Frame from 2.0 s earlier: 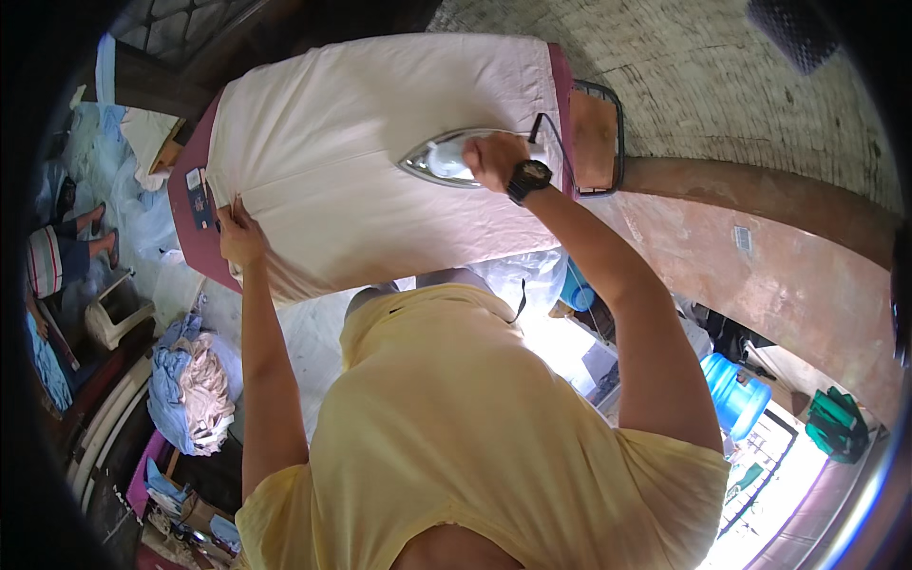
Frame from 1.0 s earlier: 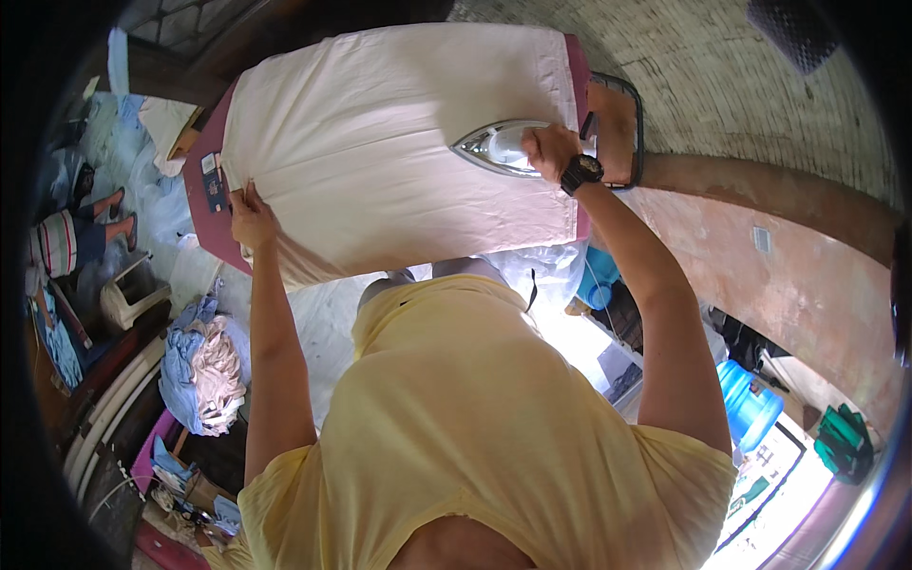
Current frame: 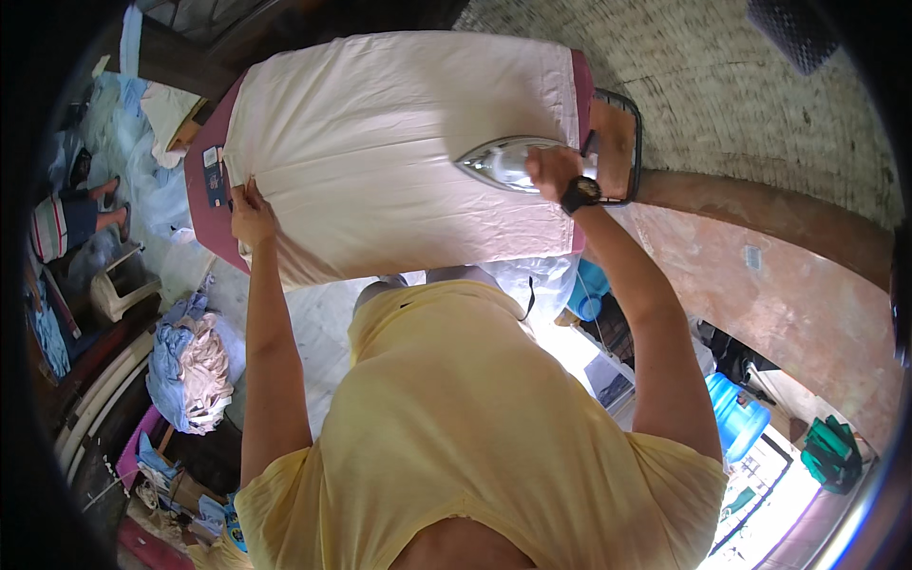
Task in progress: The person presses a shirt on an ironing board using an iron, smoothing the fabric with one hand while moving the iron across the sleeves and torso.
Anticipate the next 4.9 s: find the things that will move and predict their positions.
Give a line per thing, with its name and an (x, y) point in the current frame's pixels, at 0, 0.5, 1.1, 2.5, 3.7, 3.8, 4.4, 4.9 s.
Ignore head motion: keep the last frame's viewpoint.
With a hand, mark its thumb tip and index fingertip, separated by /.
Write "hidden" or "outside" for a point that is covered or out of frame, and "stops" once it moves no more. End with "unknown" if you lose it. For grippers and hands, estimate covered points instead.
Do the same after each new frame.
white and chrome clothes iron: (522, 165) (488, 168) (394, 170) (343, 178) (617, 175) (627, 174) (615, 159) (621, 163)
cream garment with tags: (405, 157) (399, 151) (393, 131) (393, 128) (412, 151) stops
left hand: (253, 180)/(247, 190) (253, 181)/(248, 188) (252, 182)/(246, 190) (252, 184)/(248, 189) (265, 182)/(240, 181) (303, 171)/(279, 162) (264, 181)/(249, 173) (234, 139)/(217, 130)
right hand: (524, 161)/(530, 166) (476, 167)/(491, 164) (377, 166)/(393, 172) (312, 173)/(334, 181) (626, 137)/(632, 155) (628, 136)/(635, 155) (607, 125)/(635, 129) (567, 113)/(576, 116)

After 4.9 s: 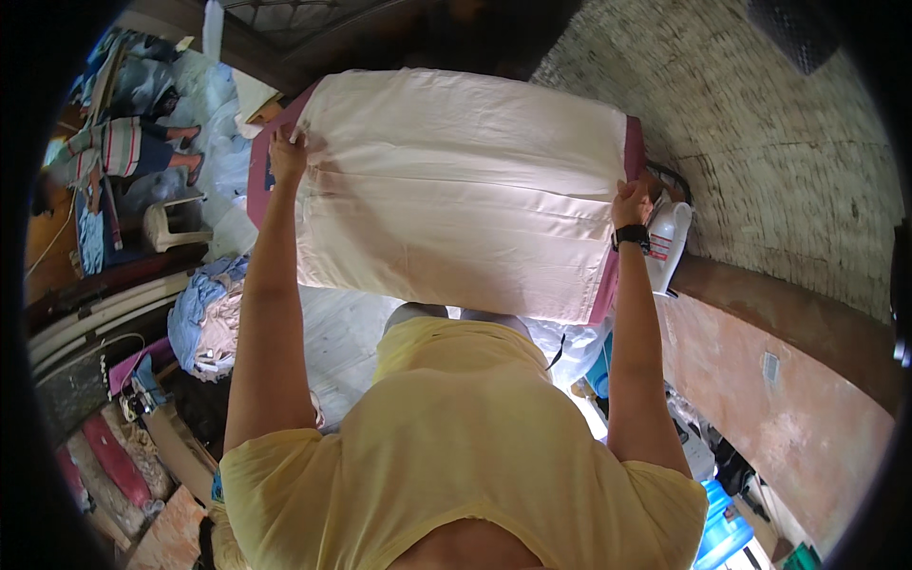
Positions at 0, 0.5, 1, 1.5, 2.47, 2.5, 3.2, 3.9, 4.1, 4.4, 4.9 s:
white and chrome clothes iron: (664, 245) (664, 245) (664, 245) (664, 245) (664, 245) (664, 245) (642, 223) (585, 304) (585, 302) (592, 265) (601, 249)
cream garment with tags: (456, 192) (459, 194) (469, 176) (453, 190) (469, 184) (473, 177) (481, 184) (497, 208) (488, 202) (493, 199) (493, 196)
left hand: (301, 135)/(288, 123) (312, 123)/(306, 115) (328, 60)/(323, 44) (284, 227)/(269, 228) (563, 276)/(584, 260) (562, 284)/(584, 268) (553, 329)/(582, 306) (605, 190)/(618, 188) (610, 188)/(622, 184) (602, 186)/(615, 176) (612, 174)/(617, 166)
right hand: (617, 182)/(625, 186) (608, 158)/(623, 158) (640, 108)/(656, 114) (576, 289)/(586, 294) (583, 295)/(590, 302) (581, 295)/(589, 302) (643, 190)/(656, 198) (581, 291)/(607, 297) (582, 288)/(604, 297) (593, 248)/(617, 261) (604, 229)/(624, 242)

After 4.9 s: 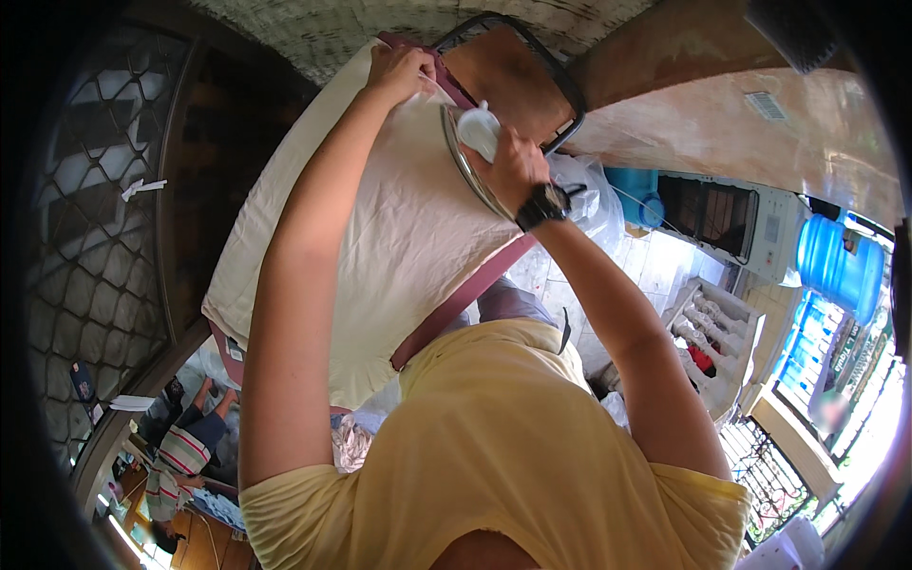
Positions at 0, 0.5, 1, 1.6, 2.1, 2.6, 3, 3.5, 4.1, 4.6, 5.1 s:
white and chrome clothes iron: (492, 160) (484, 148) (456, 184) (384, 237) (332, 293) (305, 328) (303, 331) (265, 316) (270, 322) (274, 324) (278, 344)
cream garment with tags: (379, 221) (379, 228) (337, 256) (343, 244) (320, 247) (350, 280) (356, 277) (339, 282) stops
left hand: (429, 90)/(424, 79) (412, 78)/(424, 68) (386, 291)/(378, 284) (275, 352)/(268, 355) (274, 352)/(271, 352) (271, 330)/(257, 326) (265, 315)/(259, 316) (275, 337)/(271, 342) (276, 349)/(269, 348) (271, 346)/(266, 353) (266, 350)/(269, 352)
right hand: (466, 151)/(501, 133) (459, 141)/(497, 124) (424, 179)/(444, 168) (352, 232)/(367, 213) (327, 317)/(309, 279) (302, 352)/(288, 318) (297, 357)/(287, 314) (260, 342)/(246, 302) (264, 346)/(252, 307) (267, 347)/(257, 308) (278, 364)/(265, 333)

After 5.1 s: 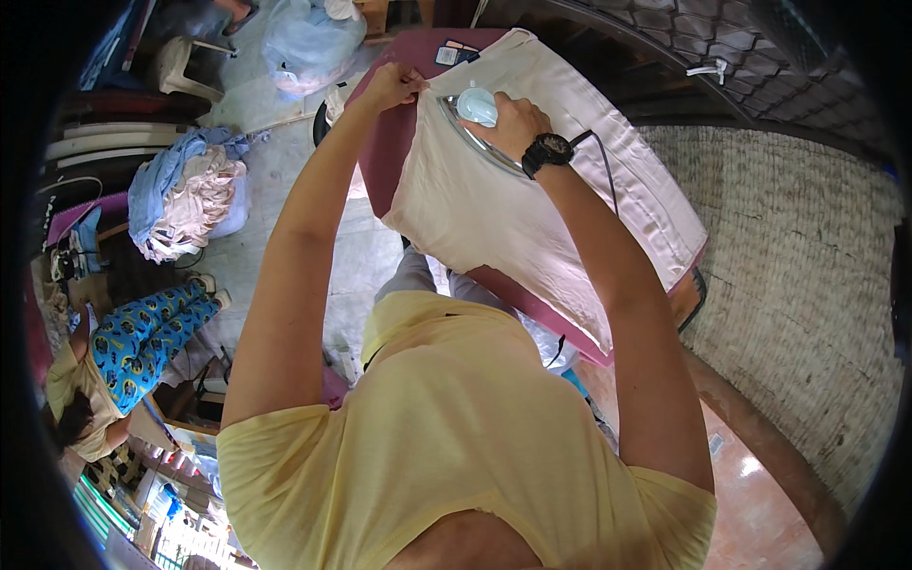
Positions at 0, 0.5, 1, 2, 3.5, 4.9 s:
white and chrome clothes iron: (493, 128) (469, 125) (447, 122) (426, 120) (617, 318) (539, 306)
cream garment with tags: (527, 192) (519, 190) (510, 196) (500, 191) (539, 197) (551, 211)
left hand: (427, 84)/(420, 86) (409, 145)/(395, 153) (401, 155)/(390, 156) (399, 165)/(383, 152) (385, 157)/(372, 151) (453, 279)/(463, 275)
right hand: (466, 125)/(497, 108) (439, 121)/(471, 105) (414, 132)/(445, 107) (393, 131)/(423, 103) (593, 322)/(616, 300) (519, 293)/(529, 295)

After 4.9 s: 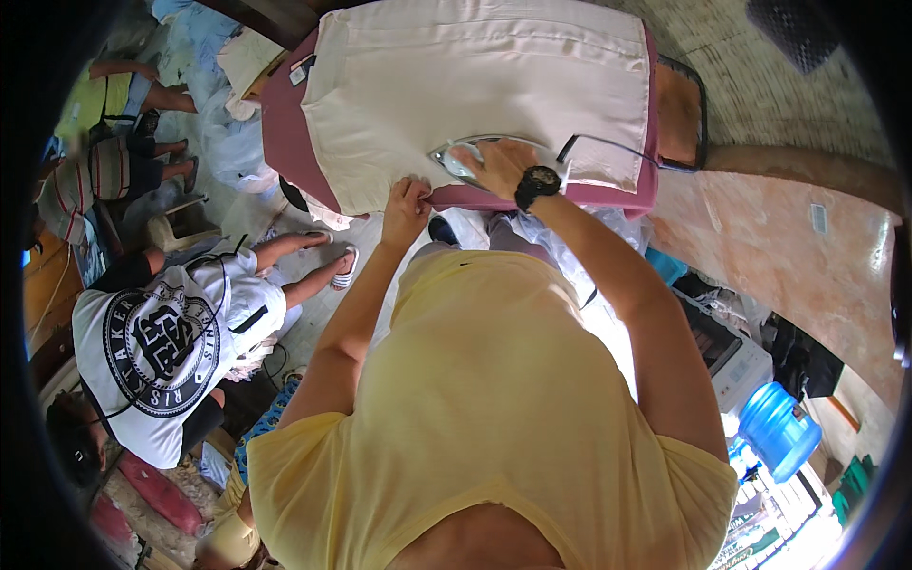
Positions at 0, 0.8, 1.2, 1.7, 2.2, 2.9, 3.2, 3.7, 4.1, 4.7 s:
white and chrome clothes iron: (496, 162) (418, 145) (428, 121) (465, 124) (492, 134) (534, 86) (546, 118) (578, 151) (594, 137) (615, 147)
cream garment with tags: (470, 97) (448, 81) stops
left hand: (423, 203)/(426, 192) (386, 155)/(373, 130) (373, 113)/(364, 90) (415, 117)/(415, 90) (421, 115)/(420, 86) (432, 118)/(432, 89) (431, 118)/(429, 89) unknown
right hand: (457, 157)/(485, 163) (394, 135)/(419, 127) (405, 96)/(427, 101) (450, 98)/(470, 107) (489, 95)/(501, 106) (539, 45)/(550, 78) (542, 77)/(557, 107) (569, 128)/(586, 133) (587, 115)/(596, 127) (609, 126)/(615, 136)

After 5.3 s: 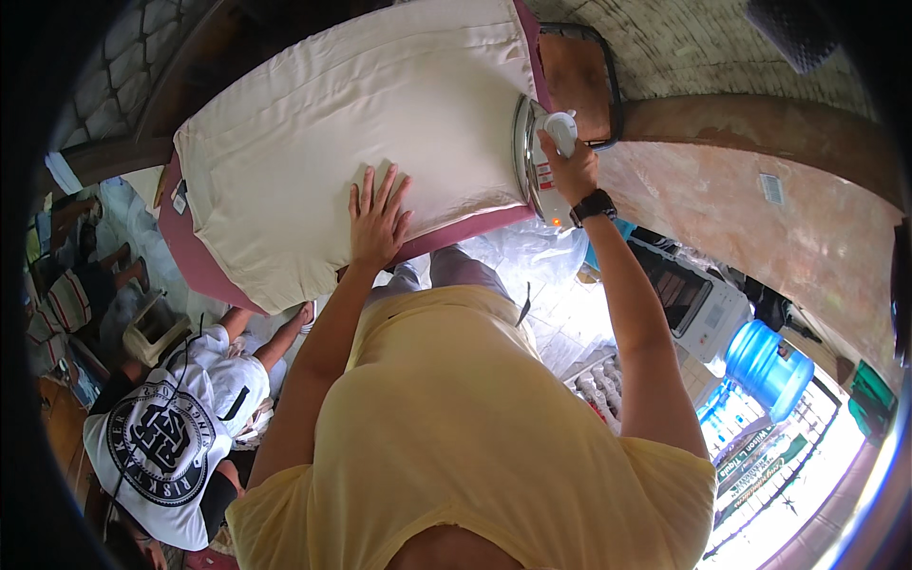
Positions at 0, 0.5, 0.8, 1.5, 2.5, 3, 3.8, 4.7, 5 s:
white and chrome clothes iron: (546, 160) (543, 125) (556, 196) (491, 141) (462, 148) (466, 125) (326, 188) (528, 177) (519, 98)
cream garment with tags: (356, 142) (356, 142) (356, 142) (356, 142) (356, 142) (356, 142) (320, 130) (341, 115) (341, 115)
left hand: (408, 211)/(409, 178) (407, 209)/(408, 177) (405, 207)/(404, 175) (360, 234)/(351, 223) (354, 224)/(345, 216) (308, 244)/(306, 237) (216, 259)/(220, 249) (345, 171)/(342, 153) (343, 172)/(340, 153)
right hand: (537, 130)/(554, 130) (533, 92)/(555, 104) (550, 180)/(561, 173) (471, 151)/(492, 154) (456, 166)/(469, 170) (448, 135)/(466, 135) (303, 213)/(312, 187) (523, 165)/(542, 165) (519, 76)/(539, 89)

